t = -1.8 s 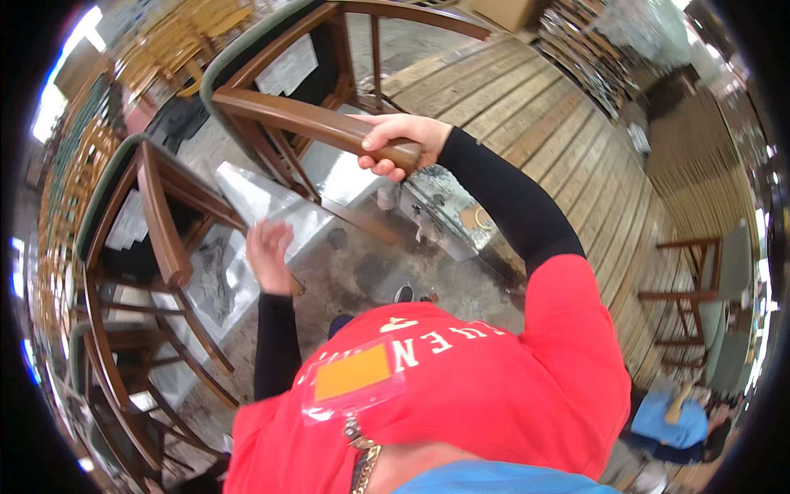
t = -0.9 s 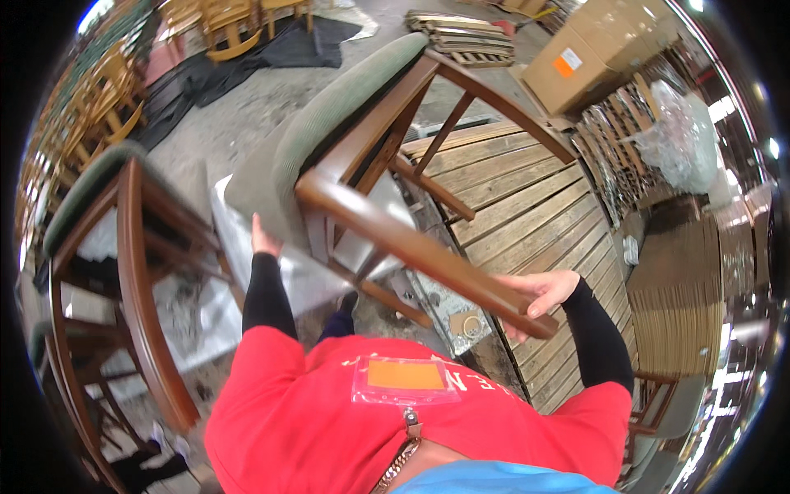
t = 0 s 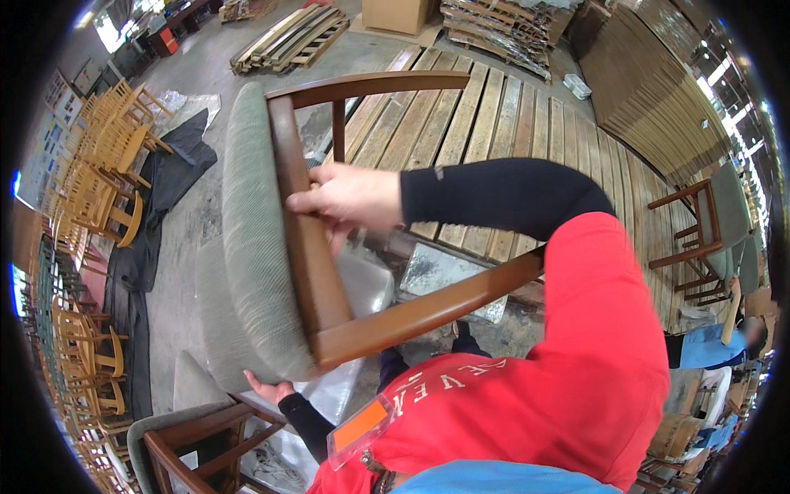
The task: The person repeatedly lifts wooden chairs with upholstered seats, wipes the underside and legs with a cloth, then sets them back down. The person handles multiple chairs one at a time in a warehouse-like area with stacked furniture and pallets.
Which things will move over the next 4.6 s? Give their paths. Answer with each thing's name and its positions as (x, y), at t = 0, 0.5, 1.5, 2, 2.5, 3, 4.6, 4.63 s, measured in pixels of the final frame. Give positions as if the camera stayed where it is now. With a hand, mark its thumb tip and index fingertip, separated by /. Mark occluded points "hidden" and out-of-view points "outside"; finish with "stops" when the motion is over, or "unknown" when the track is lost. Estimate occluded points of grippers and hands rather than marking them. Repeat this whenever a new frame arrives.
wooden chair with green upholstered seat: (290, 235) (476, 114) (474, 69) (486, 192) stops
wooden chair with green upholstered seat: (197, 445) (197, 445) (197, 445) (197, 445) (200, 464) (209, 389) (226, 323) (207, 315)
gray cloth: (272, 466) (272, 466) (272, 466) (272, 466) (272, 466) (272, 466) (386, 404) (383, 415)
left hand: (239, 370)/(247, 355) (198, 107)/(210, 89) (445, 295)/(440, 299) outside outside outside outside outside
right hand: (288, 202)/(301, 214) (586, 68)/(561, 61) (531, 96)/(524, 97) (306, 347)/(305, 356) (204, 493)/(211, 490) (220, 351)/(222, 364) (360, 360)/(359, 373) (356, 372)/(354, 386)

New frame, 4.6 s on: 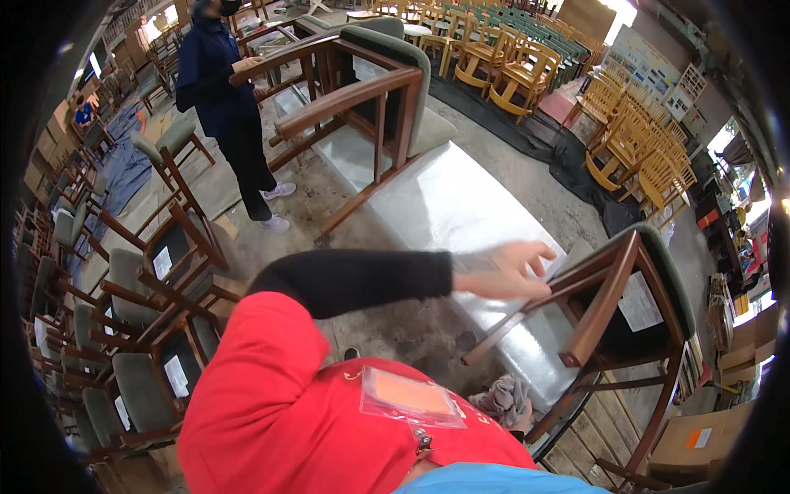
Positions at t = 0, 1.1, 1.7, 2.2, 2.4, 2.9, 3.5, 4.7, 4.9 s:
wooden chair with green upholstered seat: (373, 96) (367, 78) (484, 153) (507, 176) (510, 172) (516, 171) (504, 140) (508, 162) (511, 168)
gray cloth: (501, 403) (355, 152) (521, 260) (526, 276) (458, 263) (526, 126) (443, 127) (519, 135) (550, 145)
left hand: (544, 289)/(549, 256) (264, 85)/(278, 72) (351, 114)/(357, 107) (384, 130)/(382, 123) (399, 121)/(401, 105) (393, 145)/(409, 106) (364, 96)/(356, 61) (375, 146)/(407, 118) (389, 139)/(410, 108)
right hand: (525, 390)/(511, 381) (376, 104)/(366, 105) (566, 233)/(538, 205) (568, 271)/(551, 243) (502, 251)/(484, 240) (479, 94)/(494, 82) (415, 101)/(431, 106) (526, 132)/(536, 123) (539, 131)/(553, 134)

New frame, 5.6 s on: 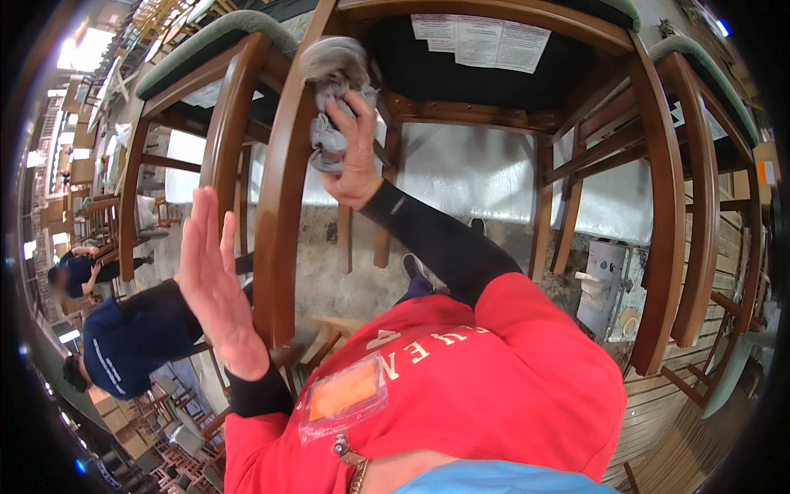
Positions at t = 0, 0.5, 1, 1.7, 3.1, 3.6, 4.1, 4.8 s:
gray cloth: (336, 99) (277, 267) (386, 124) (374, 150) (596, 132) (546, 171) (538, 162) (555, 89)
left hand: (227, 359)/(178, 210) (198, 419)/(130, 320) (210, 410)/(157, 272) (201, 359)/(201, 246) (246, 319)/(256, 248) (262, 307)/(257, 248) (250, 311)/(243, 252) (264, 288)/(259, 242)
right hand: (306, 152)/(322, 97) (283, 345)/(256, 336) (351, 141)/(367, 117) (354, 159)/(366, 130) (611, 107)/(654, 108) (557, 145)/(581, 142) (535, 176)/(562, 167) (553, 98)/(580, 105)

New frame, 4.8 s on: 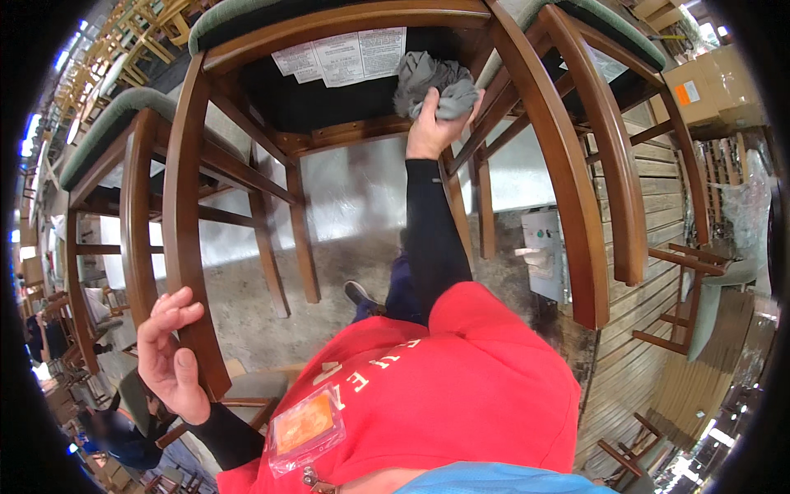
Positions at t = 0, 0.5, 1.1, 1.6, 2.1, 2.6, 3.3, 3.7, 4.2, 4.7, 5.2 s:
wooden chair with green upholstered seat: (346, 86) (343, 85) (332, 87) (331, 86) (335, 82) (356, 78) (370, 84) (358, 85) (362, 88) (370, 87) (375, 83)
gray cloth: (434, 84) (430, 134) (471, 45) (469, 49) (445, 40) (334, 22) (229, 57) (245, 121) (245, 119) (267, 125) (375, 139)
left hand: (185, 352)/(174, 311) (187, 362)/(177, 323) (188, 359)/(176, 320) (237, 338)/(181, 267) (216, 319)/(191, 248) (212, 317)/(200, 245) (212, 329)/(193, 254) (210, 329)/(196, 257) (212, 328)/(199, 258) (213, 337)/(198, 269) (212, 336)/(196, 266)
right hand: (434, 93)/(464, 92) (448, 142)/(438, 147) (456, 53)/(487, 72) (472, 55)/(474, 68) (411, 29)/(443, 39) (303, 50)/(310, 29) (221, 74)/(211, 55) (242, 135)/(234, 123) (255, 139)/(237, 140) (260, 156)/(243, 156) (376, 157)/(367, 154)

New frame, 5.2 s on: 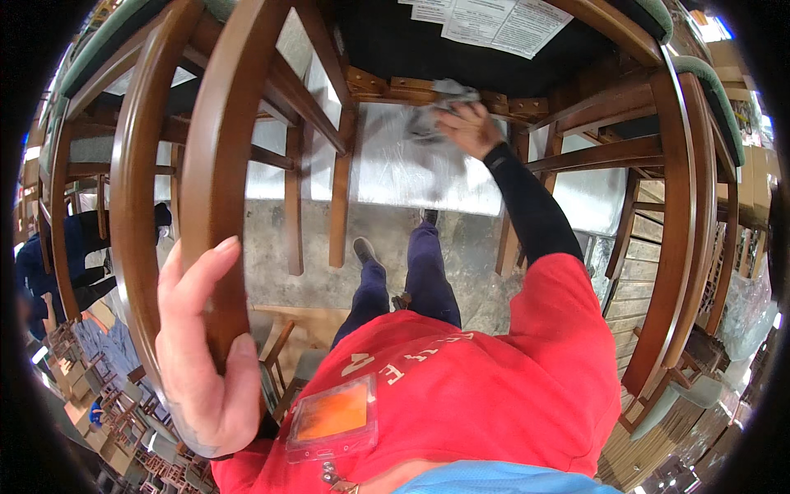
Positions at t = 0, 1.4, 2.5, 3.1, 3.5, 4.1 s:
wooden chair with green upholstered seat: (469, 49) (480, 49) (493, 49) (469, 38) (485, 48) (467, 43)
gray cloth: (444, 109) (416, 116) (508, 99) (486, 99) (377, 89) (368, 90)
left hand: (232, 355)/(216, 258) (231, 363)/(208, 260) (229, 353)/(217, 251) (227, 359)/(216, 254) (227, 354)/(211, 244) (224, 348)/(218, 237)
right hand: (440, 129)/(431, 122) (429, 112)/(443, 121) (485, 111)/(506, 95) (458, 118)/(475, 94) (378, 120)/(380, 94) (354, 113)/(365, 90)

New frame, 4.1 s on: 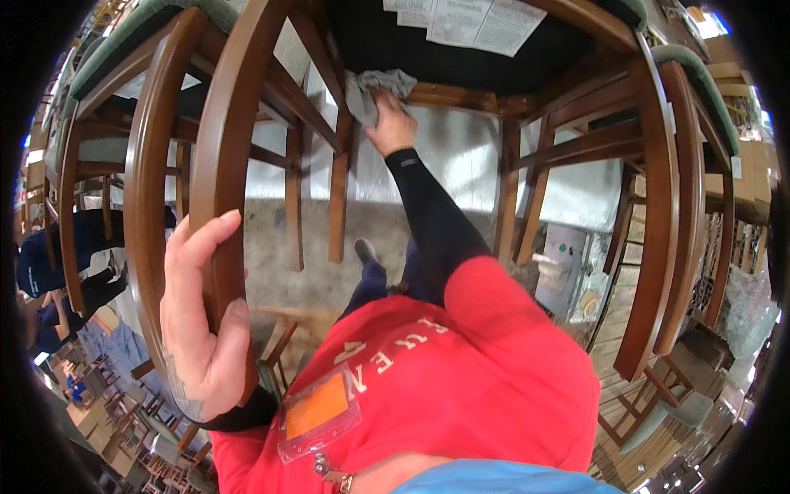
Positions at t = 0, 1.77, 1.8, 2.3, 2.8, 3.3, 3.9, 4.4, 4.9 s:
wooden chair with green upholstered seat: (451, 49) (450, 54) (450, 55) (410, 58) (382, 64) (405, 63) (413, 47) (491, 49) (490, 53)
gray cloth: (374, 91) (356, 18) (359, 21) (351, 18) (355, 25) (355, 26) (390, 20) (453, 25) (532, 61)
left hand: (222, 318)/(224, 218) (228, 307)/(228, 221) (229, 304)/(230, 219) (233, 303)/(234, 220) (240, 302)/(239, 219) (236, 301)/(237, 219) (240, 303)/(239, 221) (229, 303)/(229, 217) (226, 292)/(230, 206)
right hand: (361, 113)/(372, 92) (329, 1)/outside (327, 4)/outside (330, 7)/(347, 4) outside/(344, 4) outside/(348, 0) outside (483, 3)/(490, 5) (567, 56)/(560, 49)

